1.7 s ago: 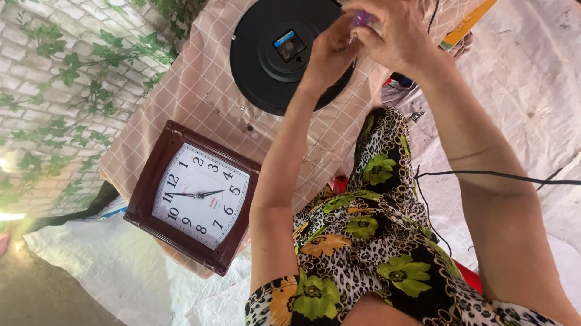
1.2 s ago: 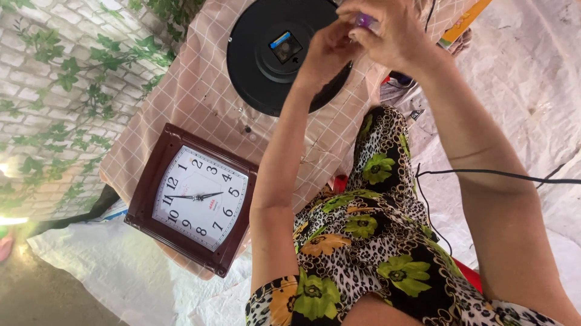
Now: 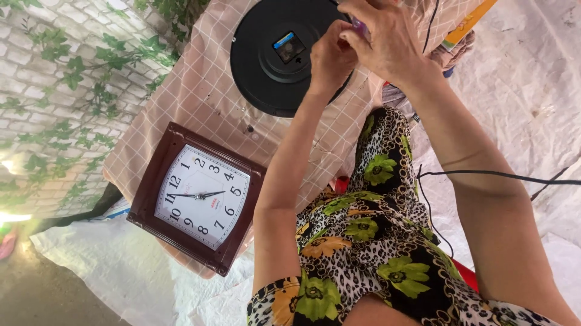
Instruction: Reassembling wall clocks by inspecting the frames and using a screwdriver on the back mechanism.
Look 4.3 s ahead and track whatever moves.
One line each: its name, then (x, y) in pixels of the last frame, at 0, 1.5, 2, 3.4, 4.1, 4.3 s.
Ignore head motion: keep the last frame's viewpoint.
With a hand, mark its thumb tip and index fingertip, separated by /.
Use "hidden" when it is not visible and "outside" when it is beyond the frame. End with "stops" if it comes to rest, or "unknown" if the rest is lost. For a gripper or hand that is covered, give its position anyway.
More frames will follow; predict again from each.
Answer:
purple-handled screwdriver: (358, 29) (357, 22) (357, 18) (370, 21) (378, 26) (379, 31)
left hand: (360, 49)/(357, 33) (360, 46)/(356, 39) (364, 42)/(363, 26) (373, 46)/(368, 30) (374, 50)/(377, 30) (377, 53)/(378, 38)
right hand: (343, 29)/(340, 8) (352, 25)/outside (354, 36)/outside (365, 32)/outside (367, 27)/outside (374, 39)/(359, 5)

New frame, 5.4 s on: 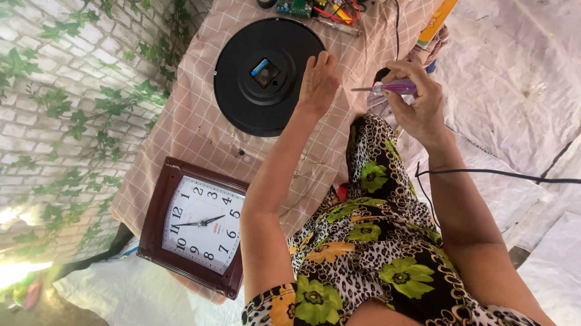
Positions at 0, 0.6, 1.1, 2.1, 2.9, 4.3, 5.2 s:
purple-handled screwdriver: (385, 88) (390, 85) (373, 88) (351, 92) (349, 92) (346, 87) (343, 80)
left hand: (331, 77)/(332, 75) (331, 73)/(330, 72) (325, 97)/(322, 86) (264, 150)/(246, 145) (225, 164)/(226, 159) (272, 139)/(255, 125) (300, 123)/(288, 109)
right hand: (386, 92)/(390, 63) (397, 85)/(412, 63) (380, 89)/(392, 69) (351, 87)/(357, 71) (354, 86)/(358, 71) (347, 81)/(349, 66) (341, 75)/(344, 59)

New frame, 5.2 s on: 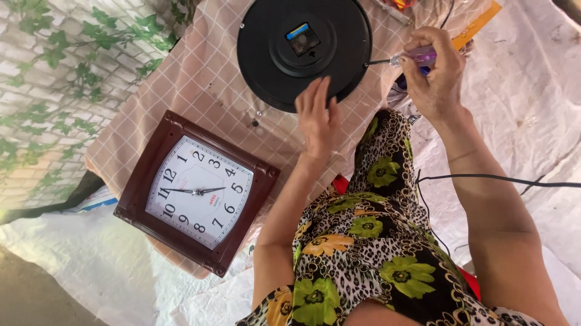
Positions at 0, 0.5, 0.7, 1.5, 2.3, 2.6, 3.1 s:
purple-handled screwdriver: (402, 59) (406, 56) (405, 54) (397, 46) (394, 30) (392, 24) (379, 23)
left hand: (333, 96)/(327, 77) (381, 63)/(388, 52) (385, 63)/(394, 49) (382, 61)/(391, 55) (384, 57)/(382, 52) (383, 50)/(375, 46) (377, 49)/(386, 36)
right hand: (401, 53)/(413, 35) (404, 52)/(411, 33) (405, 52)/(411, 29) (398, 29)/(403, 2) (390, 33)/outside (392, 22)/outside (365, 27)/(381, 16)

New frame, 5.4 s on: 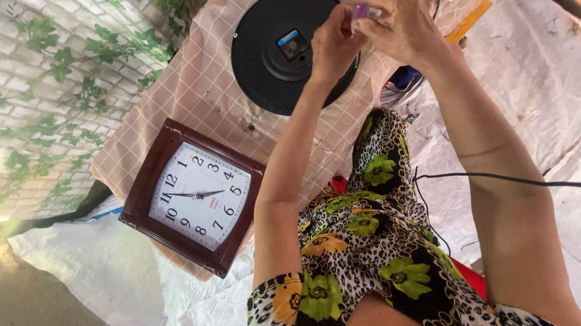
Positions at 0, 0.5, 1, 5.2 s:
left hand: (364, 34)/(360, 20) (369, 31)/(371, 19) (376, 38)/(372, 13) (363, 43)/(358, 30)
right hand: (352, 28)/(346, 1) (368, 19)/(350, 5) (357, 18)/(367, 5) unknown

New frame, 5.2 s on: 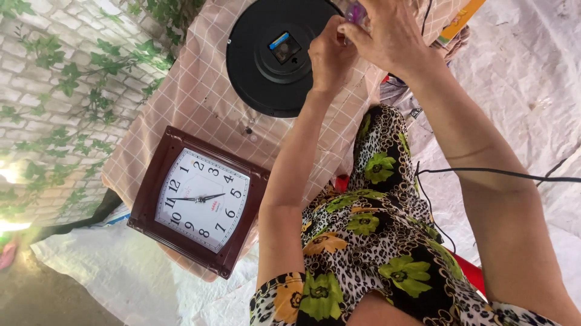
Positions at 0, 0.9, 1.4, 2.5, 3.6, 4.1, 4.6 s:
purple-handled screwdriver: hidden (347, 35) (359, 34) (359, 38) (348, 33) (358, 40) (357, 36)
left hand: (358, 40)/(352, 28) (360, 48)/(351, 41) (364, 52)/(360, 36) (359, 53)/(364, 36) (355, 51)/(358, 41) (360, 58)/(361, 36) (364, 58)/(361, 36)

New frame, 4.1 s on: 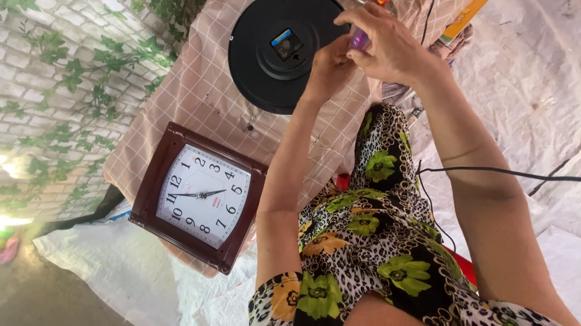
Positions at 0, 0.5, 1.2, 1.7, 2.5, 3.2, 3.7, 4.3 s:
purple-handled screwdriver: (358, 41) (357, 38) (382, 61) (402, 79) (418, 89) (405, 91) (379, 87) (379, 93)
round black wall clock: (290, 50) (290, 50) (290, 50) (290, 50) (290, 50) (291, 54) (296, 60) (304, 61)
left hand: (360, 59)/(361, 37) (364, 59)/(361, 37) (342, 64)/(346, 44) (351, 62)/(349, 64) (354, 62)/(354, 62) (238, 80)/(232, 78) (232, 80)/(234, 79) (247, 77)/(240, 88)
right hand: (353, 50)/(340, 18) (350, 45)/(341, 17) (379, 59)/(382, 46) (405, 80)/(413, 67) (420, 97)/(437, 80) (442, 74)/(443, 72) (408, 65)/(410, 63) (384, 68)/(384, 63)

